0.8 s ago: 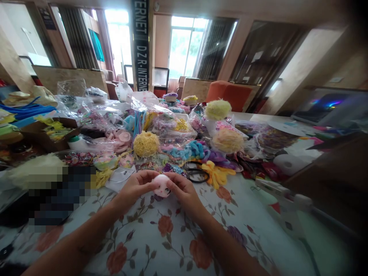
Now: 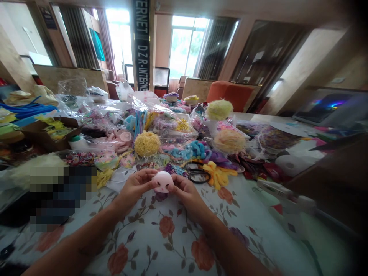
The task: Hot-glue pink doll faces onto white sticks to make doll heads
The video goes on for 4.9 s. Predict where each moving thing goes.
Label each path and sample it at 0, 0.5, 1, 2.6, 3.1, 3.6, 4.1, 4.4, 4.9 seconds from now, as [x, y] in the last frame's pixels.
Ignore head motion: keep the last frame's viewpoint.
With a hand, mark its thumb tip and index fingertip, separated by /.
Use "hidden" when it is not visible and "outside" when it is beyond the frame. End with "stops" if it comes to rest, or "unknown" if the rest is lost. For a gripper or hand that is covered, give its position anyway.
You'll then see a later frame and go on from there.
pink doll face: [163, 182] [164, 181] [164, 179] [143, 163] stops
thin white stick: hidden hidden hidden hidden hidden hidden [136, 110] [134, 92] [144, 120]
left hand: [158, 181]/[159, 173] [159, 180]/[159, 173] [162, 184]/[160, 169] [135, 156]/[144, 161] stops
right hand: [167, 183]/[165, 182] [169, 181]/[166, 184] [167, 184]/[166, 172] [137, 125]/[139, 125] [138, 126]/[142, 127] [138, 122]/[142, 122] [134, 110]/[137, 111] [133, 96]/[135, 99] [139, 107]/[137, 108]

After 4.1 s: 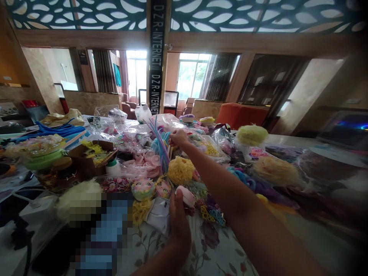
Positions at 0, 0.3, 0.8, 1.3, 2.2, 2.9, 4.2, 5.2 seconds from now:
pink doll face: [186, 196] [186, 196] [185, 197] [187, 199] [218, 216] [201, 207] [211, 212] [220, 220]
thin white stick: [171, 136] [174, 121] [195, 152] [228, 210] [240, 231] [247, 245] [278, 254] [278, 254]
left hand: [179, 188]/[185, 195] [178, 189]/[186, 197] [177, 189]/[184, 195] [183, 195]/[182, 191] [212, 205]/[217, 203] [199, 202]/[196, 187] [216, 223]/[205, 197] [223, 230]/[211, 208]
right hand: [165, 135]/[167, 136] [168, 123]/[168, 125] [178, 134]/[178, 136] [258, 223]/[255, 227] [249, 243]/[250, 252] [263, 239]/[254, 233] outside outside

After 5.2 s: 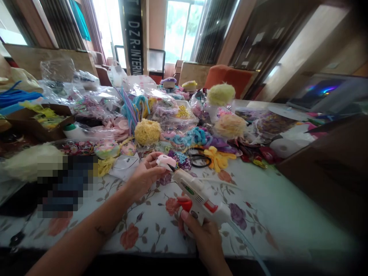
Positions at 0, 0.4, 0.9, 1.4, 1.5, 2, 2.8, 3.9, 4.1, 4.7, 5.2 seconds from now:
left hand: [166, 167]/[162, 155] [165, 170]/[161, 156] [168, 173]/[159, 159] [167, 173]/[159, 158] [166, 173]/[159, 158] [165, 172]/[159, 156] [162, 169]/[160, 153] [159, 166]/[164, 151] [159, 166]/[165, 151] [155, 163]/[165, 151] [153, 162]/[164, 152]
right hand: [182, 208]/[177, 205] [180, 211]/[179, 229] [180, 210]/[178, 231] [178, 211]/[179, 231] [179, 211]/[179, 232] [180, 211]/[180, 230] [182, 209]/[180, 226] [182, 210]/[177, 222] [181, 209]/[179, 228] [182, 211]/[180, 233] [182, 210]/[181, 234]

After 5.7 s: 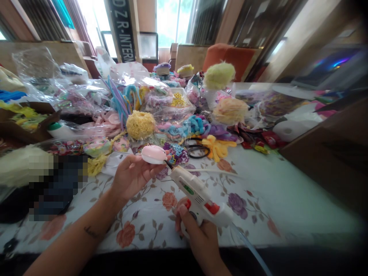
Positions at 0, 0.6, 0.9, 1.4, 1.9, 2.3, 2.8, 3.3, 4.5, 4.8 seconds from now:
pink doll face: [154, 154] [153, 154] [149, 152] [154, 156] [148, 150] [140, 144] [150, 148] [154, 154] [159, 158] [160, 158]
thin white stick: [207, 171] [207, 171] [207, 171] [207, 171] [207, 171] [200, 171] [199, 158] [190, 170] [198, 171] [198, 171]
white hot glue gun with red trigger: [199, 196] [198, 196] [207, 198] [286, 171] [280, 167] stops
left hand: [143, 157]/[160, 145] [143, 156]/[157, 143] [140, 155]/[150, 142] [146, 157]/[152, 143] [141, 153]/[146, 140] [135, 148]/[138, 136] [149, 154]/[144, 141] [158, 161]/[149, 147] [164, 166]/[157, 152] [164, 167]/[158, 150]
right hand: [179, 204]/[178, 228] [179, 203]/[176, 224] [186, 204]/[180, 203] [272, 174]/[269, 179] [273, 185]/[275, 183] [170, 171]/[167, 173] [180, 154]/[180, 158] [168, 166]/[167, 167] [170, 167]/[171, 175] [170, 168]/[172, 175]

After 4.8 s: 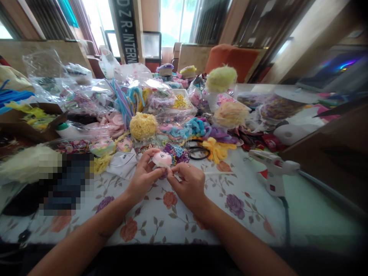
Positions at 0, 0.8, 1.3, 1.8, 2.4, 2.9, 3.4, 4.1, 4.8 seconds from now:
pink doll face: [162, 159] [162, 159] [161, 159] [161, 159] [161, 160] [159, 160] [157, 159] [157, 162] [157, 166]
thin white stick: [197, 172] [197, 172] [198, 172] [197, 172] [196, 173] [194, 176] [191, 175] [189, 175] [178, 171]
left hand: [165, 168]/[160, 152] [162, 165]/[161, 150] [161, 164]/[161, 150] [156, 161]/[158, 149] [154, 161]/[158, 149] [151, 158]/[156, 144] [147, 157]/[156, 144] [147, 158]/[158, 148] [147, 160]/[154, 149]
right hand: [172, 169]/[173, 176] [170, 169]/[172, 177] [170, 168]/[172, 176] [173, 169]/[172, 173] [171, 167]/[174, 173] [172, 167]/[174, 172] [172, 168]/[171, 170] [170, 168]/[170, 168] [169, 170]/[163, 159]

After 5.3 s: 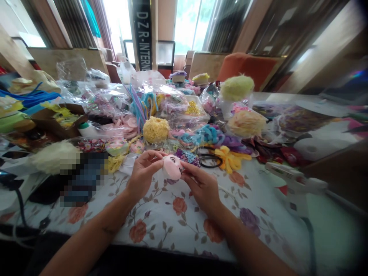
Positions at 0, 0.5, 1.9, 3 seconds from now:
pink doll face: [173, 167] [173, 166] [176, 162] [168, 156]
left hand: [164, 161]/[161, 159] [164, 160]/[166, 157] [178, 169]/[171, 155] [166, 159]/[165, 152]

